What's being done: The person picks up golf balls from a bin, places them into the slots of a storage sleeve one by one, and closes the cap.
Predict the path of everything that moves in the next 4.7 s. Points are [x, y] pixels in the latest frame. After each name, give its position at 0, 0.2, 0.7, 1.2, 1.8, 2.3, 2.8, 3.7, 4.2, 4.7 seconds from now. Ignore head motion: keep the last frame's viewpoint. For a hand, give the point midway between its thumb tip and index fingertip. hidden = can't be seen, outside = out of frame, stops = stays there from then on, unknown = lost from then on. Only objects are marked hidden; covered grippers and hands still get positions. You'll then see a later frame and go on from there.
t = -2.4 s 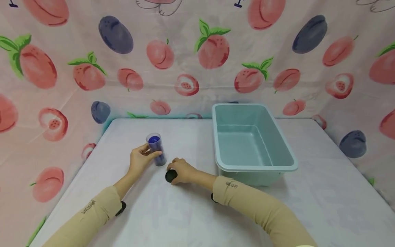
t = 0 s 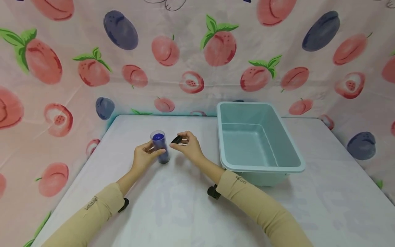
black round cap: [177, 140] [175, 137] [166, 131] [161, 130] [156, 132] [154, 134] [153, 135] [157, 135] stops
left hand: [163, 144] [163, 144] [163, 144] [163, 145] [162, 145] [163, 144] [164, 146] [154, 140] [157, 144] [157, 143]
right hand: [175, 140] [173, 136] [166, 131] [159, 129] [154, 134] [155, 138] [156, 139] [165, 138] [168, 139] [169, 140]

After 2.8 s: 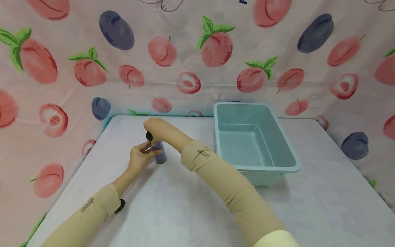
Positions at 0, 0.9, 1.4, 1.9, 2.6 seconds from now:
left hand: [160, 146] [151, 140] [154, 145] [154, 144] [151, 142]
right hand: [153, 139] [162, 139] [165, 140] [166, 141] [189, 138]

